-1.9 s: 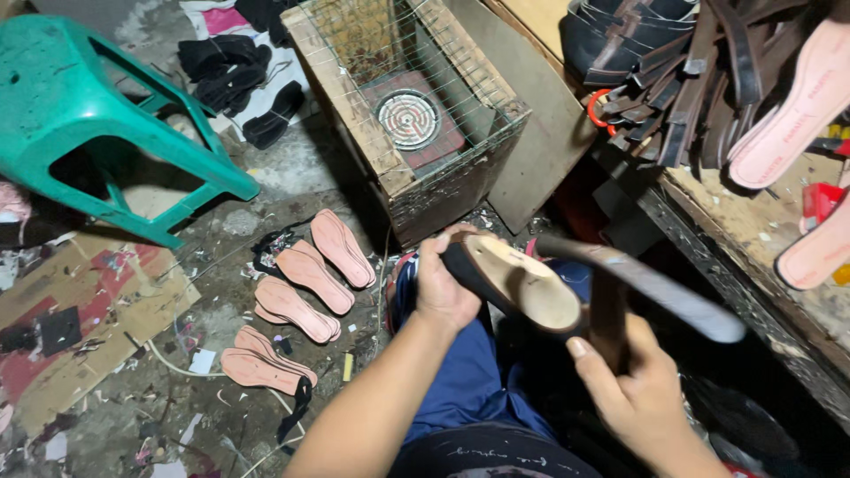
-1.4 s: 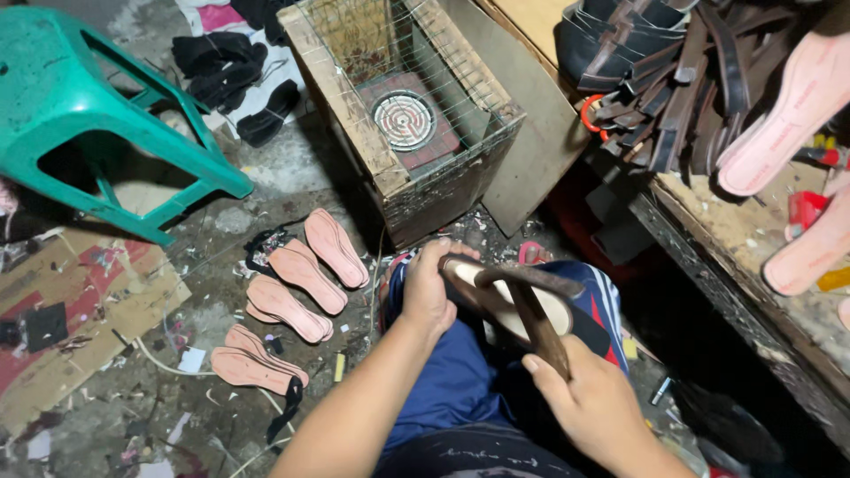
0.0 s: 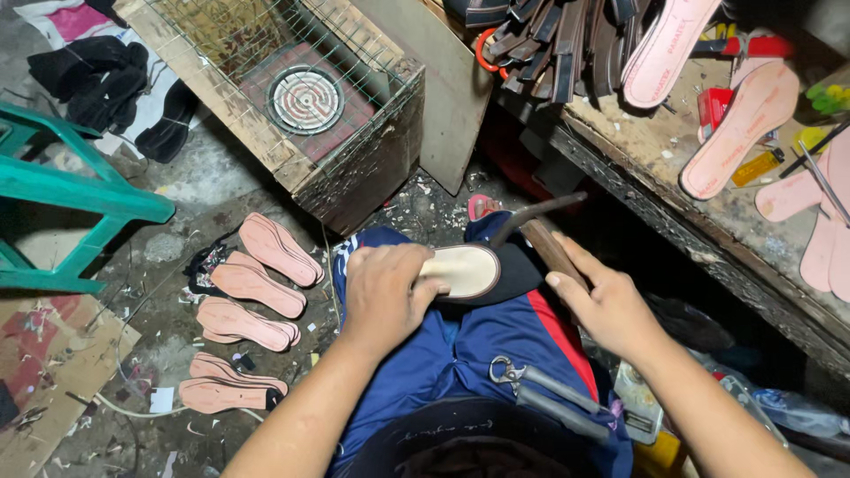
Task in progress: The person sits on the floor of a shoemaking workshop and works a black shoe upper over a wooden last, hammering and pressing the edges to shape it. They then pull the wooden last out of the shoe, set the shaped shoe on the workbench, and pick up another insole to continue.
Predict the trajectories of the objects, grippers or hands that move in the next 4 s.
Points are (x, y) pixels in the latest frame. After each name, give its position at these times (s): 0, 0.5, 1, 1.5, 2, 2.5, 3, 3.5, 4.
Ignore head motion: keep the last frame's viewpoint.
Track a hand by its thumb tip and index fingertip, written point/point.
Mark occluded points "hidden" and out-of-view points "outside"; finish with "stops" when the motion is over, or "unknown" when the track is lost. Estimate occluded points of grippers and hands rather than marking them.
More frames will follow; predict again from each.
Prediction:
black shoe upper on wooden last: (458, 272) (455, 257) (454, 255) (466, 267) (467, 267) (458, 258) (454, 244) (469, 263) (464, 273)
wooden-handled cobbler's hammer: (550, 250) (568, 300) (541, 309) (593, 296) (602, 280) (577, 293) (585, 303) (645, 280) (586, 265)
left hand: (445, 283)/(430, 257) (450, 246)/(424, 235) (446, 249)/(422, 236) (459, 286)/(445, 251) (459, 286)/(442, 254) (463, 261)/(427, 242) (460, 230)/(420, 218) (462, 278)/(433, 235) (433, 300)/(467, 250)
right hand: (555, 282)/(562, 237) (558, 325)/(567, 288) (544, 330)/(545, 305) (591, 314)/(599, 283) (597, 305)/(612, 269) (571, 316)/(580, 282) (567, 319)/(579, 288) (631, 306)/(639, 282) (600, 314)/(611, 263)

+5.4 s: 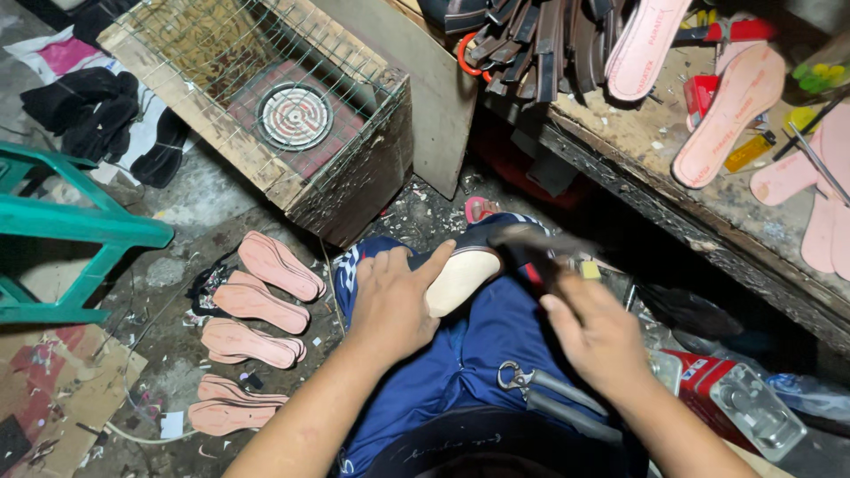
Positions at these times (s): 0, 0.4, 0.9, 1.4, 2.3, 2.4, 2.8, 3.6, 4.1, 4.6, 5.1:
black shoe upper on wooden last: (458, 270) (454, 254) (450, 251) (459, 263) (448, 251) (444, 247) (446, 247) (450, 301) (452, 273) (452, 268) (459, 268)
wooden-handled cobbler's hammer: (547, 270) (567, 292) (559, 289) (595, 269) (549, 292) (542, 287) (497, 302) (529, 291) (562, 269) (561, 309) (621, 271)
left hand: (429, 310)/(448, 241) (427, 289)/(446, 224) (431, 268)/(443, 236) (428, 288)/(448, 241) (446, 238)/(407, 239) (444, 228)/(408, 228) (442, 226)/(405, 228) (436, 354)/(444, 268) (433, 300)/(449, 251) (426, 288)/(447, 248) (444, 320)/(433, 241)
right hand: (556, 304)/(565, 275) (566, 320)/(576, 288) (564, 307)/(566, 280) (601, 296)/(612, 265) (553, 319)/(560, 281) (544, 319)/(549, 283) (510, 319)/(507, 286) (548, 330)/(553, 290) (559, 304)/(575, 266) (573, 325)/(579, 296) (612, 302)/(634, 265)

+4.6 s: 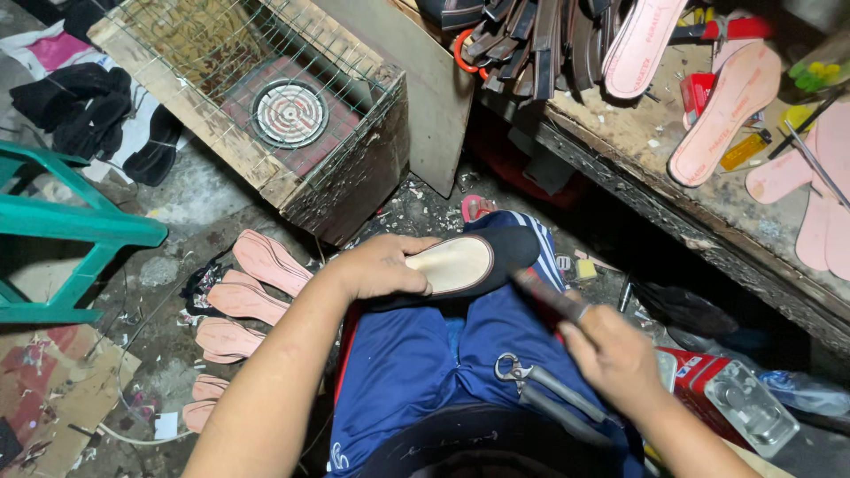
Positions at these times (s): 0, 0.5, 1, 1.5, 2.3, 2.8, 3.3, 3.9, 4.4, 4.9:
black shoe upper on wooden last: (449, 267) (456, 267) (457, 266) (478, 278) (415, 296) (368, 319) (316, 290) (429, 296) (438, 340) (428, 341)
wooden-handled cobbler's hammer: (558, 308) (618, 270) (555, 270) (618, 289) (598, 281) (524, 298) hidden hidden hidden hidden
left hand: (422, 287)/(444, 246) (441, 319)/(429, 240) (457, 321)/(436, 250) (475, 313)/(456, 260) (445, 327)/(422, 265) (400, 347)/(377, 286) (313, 269)/(291, 217) (392, 260)/(313, 191) (388, 307)/(362, 213) (364, 312)/(371, 227)
right hand: (570, 324)/(576, 294) (609, 301)/(631, 263) (564, 298)/(575, 267) (621, 303)/(619, 270) (597, 329)/(597, 263) (528, 338)/(533, 282) (680, 254)/(702, 221) (494, 377)/(487, 295) (492, 390)/(441, 366) (470, 398)/(437, 363)

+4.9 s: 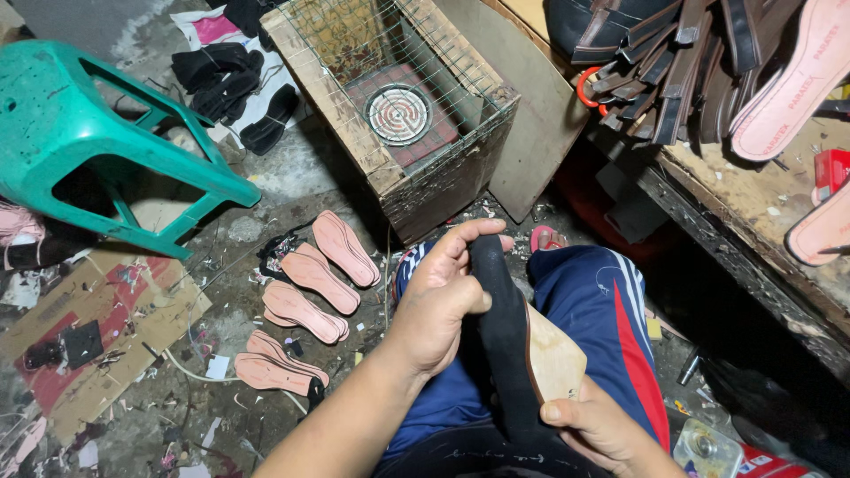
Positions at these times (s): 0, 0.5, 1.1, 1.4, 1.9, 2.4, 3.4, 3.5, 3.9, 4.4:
black shoe upper on wooden last: (522, 343) (523, 340) (566, 366) (564, 364) (559, 359) stops
left hand: (482, 298)/(502, 225) (587, 327)/(598, 234) (619, 365)/(630, 306) (619, 362)/(627, 301) (613, 357)/(621, 299) stops
right hand: (547, 408)/(512, 370) (596, 379)/(595, 337) (636, 342)/(644, 320) (636, 340)/(642, 318) (628, 335)/(636, 313) stops

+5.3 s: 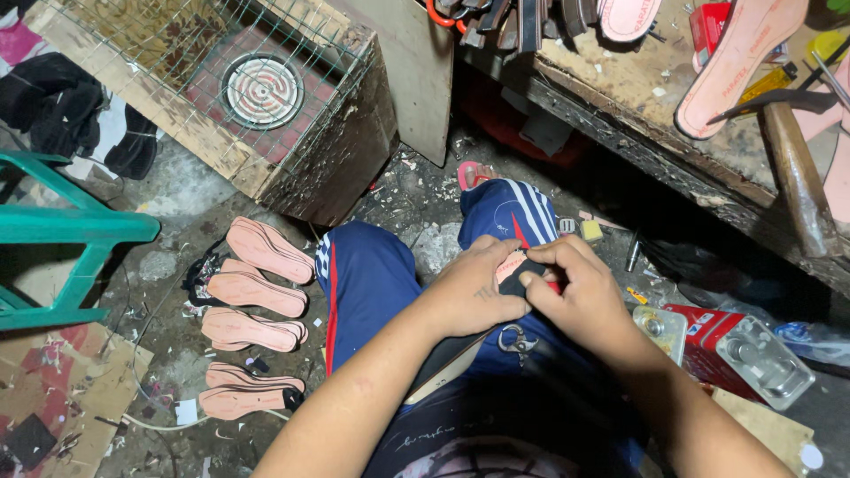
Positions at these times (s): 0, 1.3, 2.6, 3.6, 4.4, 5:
black shoe upper on wooden last: (467, 329) (465, 328) (404, 346) (393, 350) (395, 361) (395, 362)
left hand: (524, 309)/(520, 239) (519, 308)/(514, 242) (445, 364)/(398, 251) (423, 355)/(412, 242) (419, 313)/(424, 248) (418, 315)/(427, 253)
right hand: (529, 275)/(535, 254) (531, 276)/(530, 254) (450, 318)/(441, 276) (462, 304)/(445, 276) (451, 311)/(447, 257) (458, 299)/(449, 261)

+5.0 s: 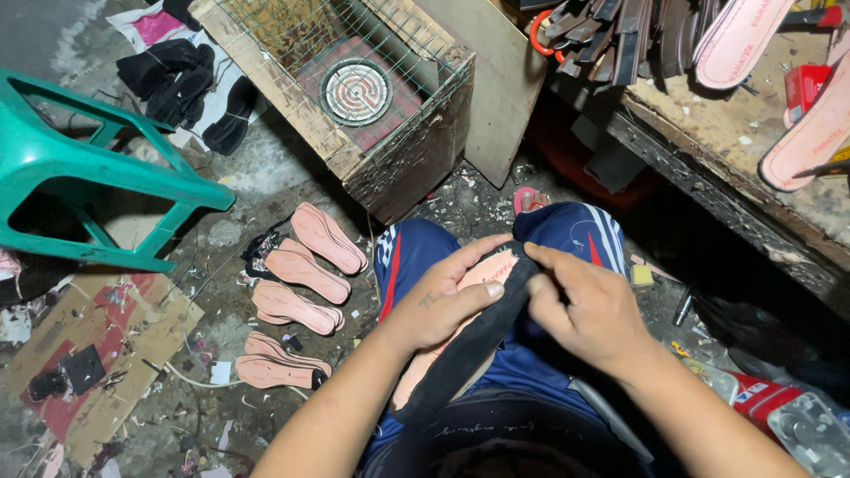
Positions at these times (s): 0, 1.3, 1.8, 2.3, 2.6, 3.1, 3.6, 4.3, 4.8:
black shoe upper on wooden last: (467, 332) (386, 272) (413, 290) (414, 276) (401, 258) (388, 242) (405, 297) (402, 295) (405, 269)
gray-handled metal pincers: hidden (538, 354) (495, 380) (490, 349) (498, 349) (798, 128) (761, 121) (761, 121) hidden
left hand: (497, 292)/(510, 241) (347, 252)/(405, 200) (389, 323)/(450, 245) (434, 293)/(452, 242) (406, 252)/(421, 204) (379, 230)/(363, 199) (328, 231)/(352, 196) (404, 266)/(370, 225) (410, 232)/(355, 195)
right hand: (536, 286)/(533, 250) (520, 362)/(501, 329) (484, 373)/(445, 350) (455, 354)/(445, 350) (475, 358)/(462, 354) (767, 143)/(843, 102) (603, 187)/(613, 165) (489, 257)/(484, 215) outside

